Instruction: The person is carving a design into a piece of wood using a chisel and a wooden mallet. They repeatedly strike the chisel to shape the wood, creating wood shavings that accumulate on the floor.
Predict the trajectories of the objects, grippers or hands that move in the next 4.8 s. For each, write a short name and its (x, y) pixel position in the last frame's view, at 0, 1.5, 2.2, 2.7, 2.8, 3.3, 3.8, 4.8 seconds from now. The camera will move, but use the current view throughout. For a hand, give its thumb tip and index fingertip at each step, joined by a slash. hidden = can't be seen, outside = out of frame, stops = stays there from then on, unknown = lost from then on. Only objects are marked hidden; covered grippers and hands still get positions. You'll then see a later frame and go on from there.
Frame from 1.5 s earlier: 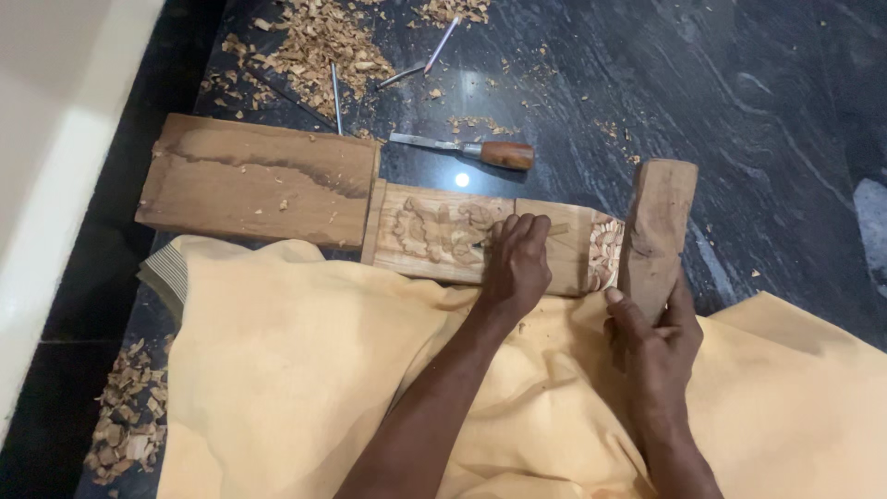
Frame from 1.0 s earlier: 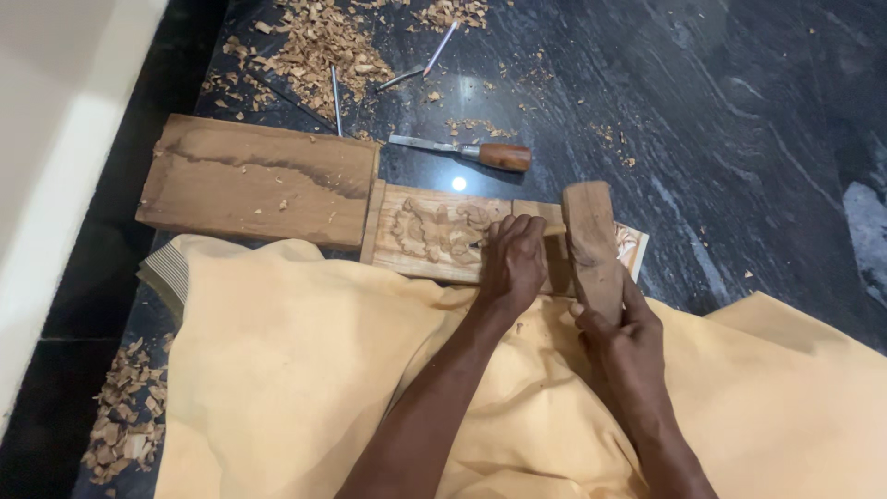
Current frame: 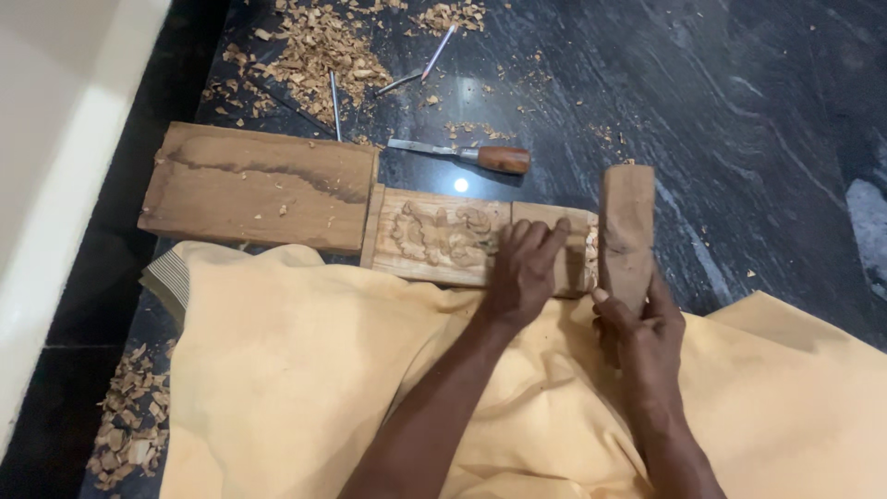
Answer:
wooden block mallet: (625, 247) (638, 218) (592, 217) (619, 219) (634, 220) (631, 217) (615, 205) (606, 217)
thin chisel with pale wooden handle: (534, 243) (518, 233) (516, 228) (519, 220) (535, 226) (520, 232) stops
left hand: (548, 249)/(564, 222) (535, 226)/(540, 202) (529, 224)/(534, 210) (530, 228)/(538, 200) (556, 233)/(572, 204) (538, 226)/(541, 207) (536, 220)/(535, 207) (543, 222)/(544, 204)
right hand: (599, 297)/(622, 256) (611, 270)/(665, 220) (582, 273)/(628, 209) (599, 266)/(629, 226) (610, 264)/(649, 220) (605, 264)/(658, 218) (595, 262)/(652, 201) (593, 263)/(638, 210)

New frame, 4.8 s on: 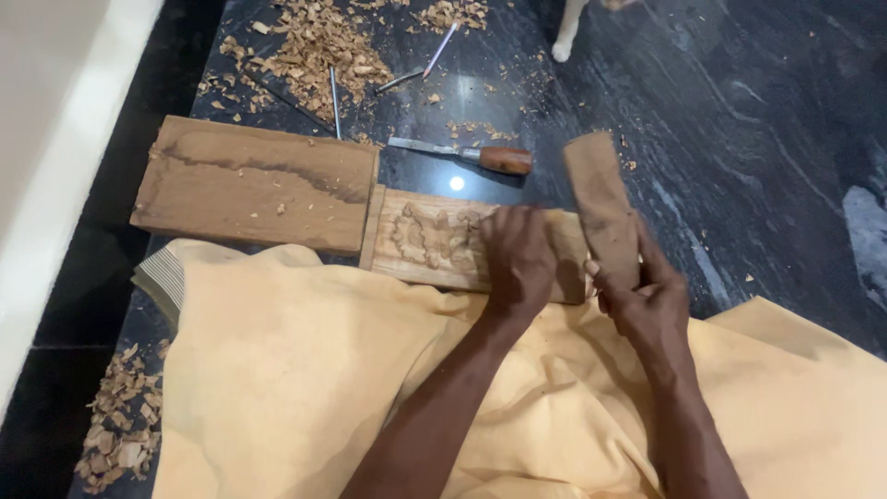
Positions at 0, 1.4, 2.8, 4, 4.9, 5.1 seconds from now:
wooden block mallet: (606, 219) (589, 197) (631, 189) (628, 193) (587, 216) (590, 217)
left hand: (543, 223)/(544, 205) (528, 219)/(532, 199) (540, 222)/(542, 199) (537, 228)/(542, 212) (536, 238)/(537, 226) (531, 222)/(536, 218)
right hand: (592, 266)/(637, 212) (586, 257)/(626, 184) (617, 246)/(666, 186) (612, 244)/(658, 190) (588, 277)/(622, 215) (585, 267)/(613, 219)

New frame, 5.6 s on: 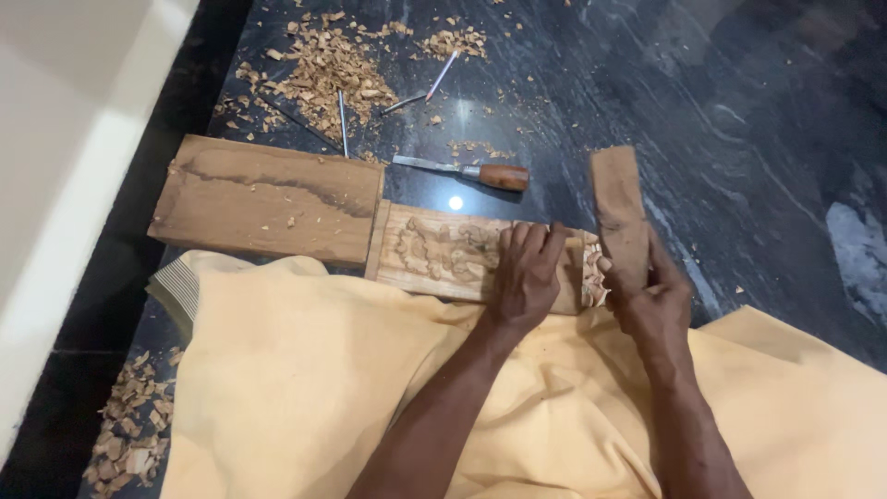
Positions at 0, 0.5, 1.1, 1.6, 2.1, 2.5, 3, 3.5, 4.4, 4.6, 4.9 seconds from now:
wooden block mallet: (621, 226) (640, 227) (586, 247) (583, 249) (584, 251) (585, 251) (598, 233) (618, 172) (529, 133) (493, 179) (507, 150)
thin chisel with pale wooden handle: (534, 243) (403, 178) (377, 176) (404, 198) (407, 206) (428, 199) (441, 202) (449, 212) stops
left hand: (547, 257)/(559, 226) (402, 154)/(405, 147) (397, 172)/(401, 182) (424, 197)/(420, 178) (425, 221)/(421, 215) (442, 221)/(441, 204) (453, 226)/(452, 216) (457, 229)/(461, 220) (453, 231)/(450, 220) stops
right hand: (602, 264)/(639, 226) (618, 249)/(618, 252) (565, 274)/(560, 280) (565, 276)/(567, 278) (566, 279)/(567, 279) (567, 280)/(569, 281) (574, 271)/(579, 266) (577, 244)/(618, 229) (541, 211)/(575, 152) (533, 231)/(539, 179) (524, 228)/(555, 168)

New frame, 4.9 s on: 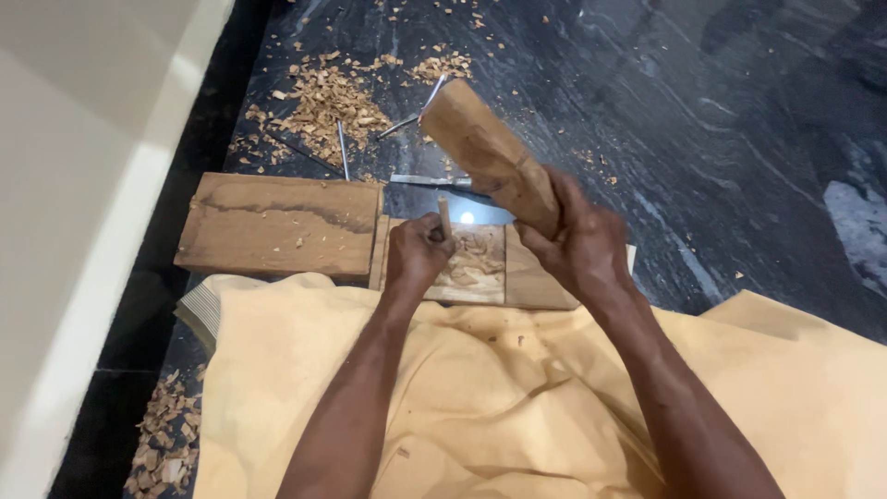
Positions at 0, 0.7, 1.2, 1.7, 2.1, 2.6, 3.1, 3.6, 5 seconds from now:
wooden block mallet: (496, 159) (561, 170) (560, 165) (503, 163) (510, 163) (520, 165) (523, 169) (497, 187) (545, 183)
thin chisel with pale wooden handle: (446, 225) (454, 232) (436, 219) (452, 230) (447, 225) (444, 223) (441, 224) (456, 241) (401, 208)
left hand: (453, 241)/(447, 233) (455, 250)/(454, 238) (449, 235)/(448, 228) (458, 246)/(453, 237) (455, 243)/(453, 236) (453, 243)/(452, 232) (452, 245)/(446, 242) (456, 254)/(456, 234) (428, 216)/(424, 212)
right hand: (521, 232)/(544, 172) (555, 237)/(591, 183) (553, 241)/(588, 188) (521, 235)/(552, 169) (516, 239)/(557, 155) (522, 235)/(562, 150) (526, 243)/(568, 162) (518, 252)/(548, 172) (547, 257)/(594, 186)

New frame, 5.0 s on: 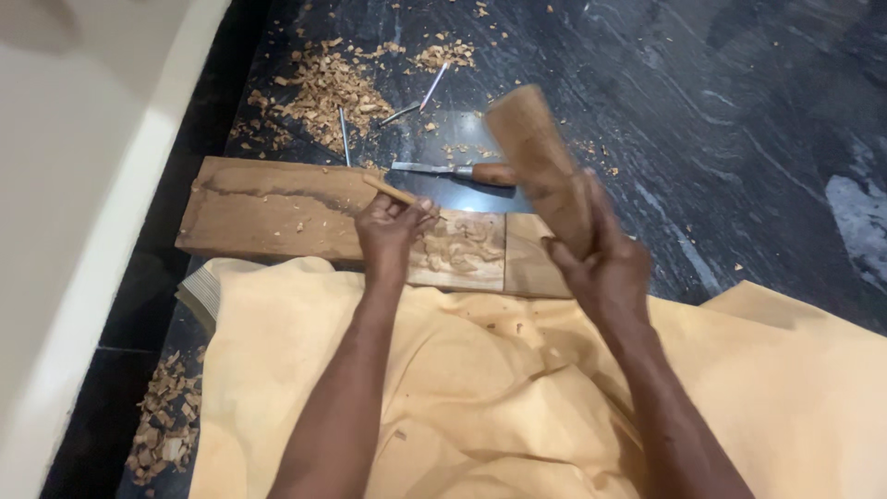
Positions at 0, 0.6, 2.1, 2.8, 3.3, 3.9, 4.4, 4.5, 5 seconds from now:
wooden block mallet: (546, 173) (563, 180) (521, 204) (489, 229) (576, 168) (531, 189) (556, 189) (547, 195) (545, 185)
thin chisel with pale wooden handle: (402, 197) (415, 200) (454, 238) (453, 247) (437, 227) (439, 229) (393, 216) (398, 218) (429, 230)
left hand: (429, 205)/(424, 201) (436, 214)/(422, 195) (457, 242)/(452, 227) (457, 246)/(459, 237) (447, 240)/(445, 235) (448, 241)/(447, 233) (419, 216)/(409, 211) (422, 221)/(413, 214) (440, 240)/(447, 233)
right hand: (547, 247)/(595, 176) (558, 253)/(607, 184) (543, 264)/(570, 188) (540, 283)/(536, 219) (553, 248)/(624, 171) (536, 264)/(588, 186) (546, 262)/(603, 190) (542, 267)/(594, 195) (542, 264)/(597, 185)

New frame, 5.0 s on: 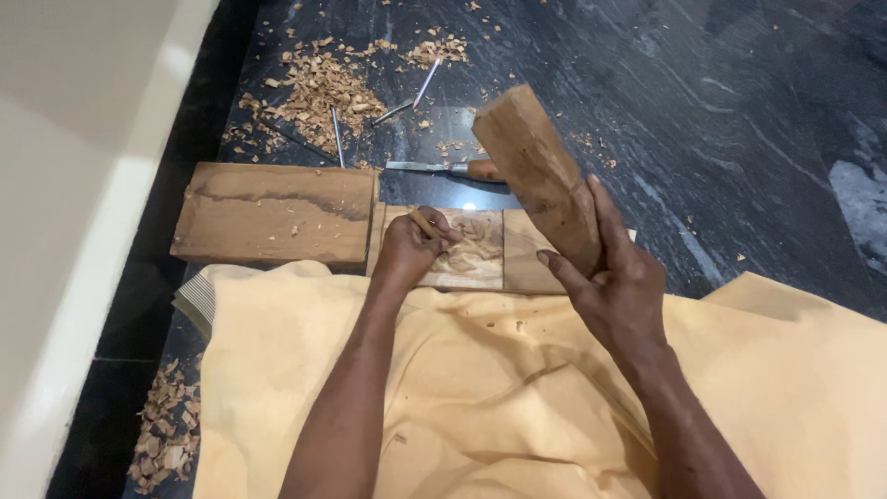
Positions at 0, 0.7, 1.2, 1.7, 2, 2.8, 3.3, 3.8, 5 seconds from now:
wooden block mallet: (542, 180) (482, 221) (570, 221) (550, 240) (604, 228) (587, 242) (556, 247) stops
thin chisel with pale wooden handle: (427, 229) (451, 244) (404, 211) (398, 188) (368, 192) (396, 189) (506, 250) (532, 255) (516, 273)
left hand: (439, 238)/(446, 231) (446, 251)/(454, 244) (431, 206)/(428, 206) (415, 188)/(418, 189) (386, 195)/(392, 199) (406, 190)/(415, 184) (478, 265)/(493, 252) (471, 254)/(437, 183) (499, 284)/(449, 218)
right hand: (541, 260)/(595, 179) (528, 270)/(527, 204) (550, 252)/(558, 240) (539, 274)/(551, 260) (587, 252)/(596, 233) (575, 264)/(576, 265) (549, 281)/(577, 229) (546, 282)/(546, 265) (519, 279)/(513, 264)

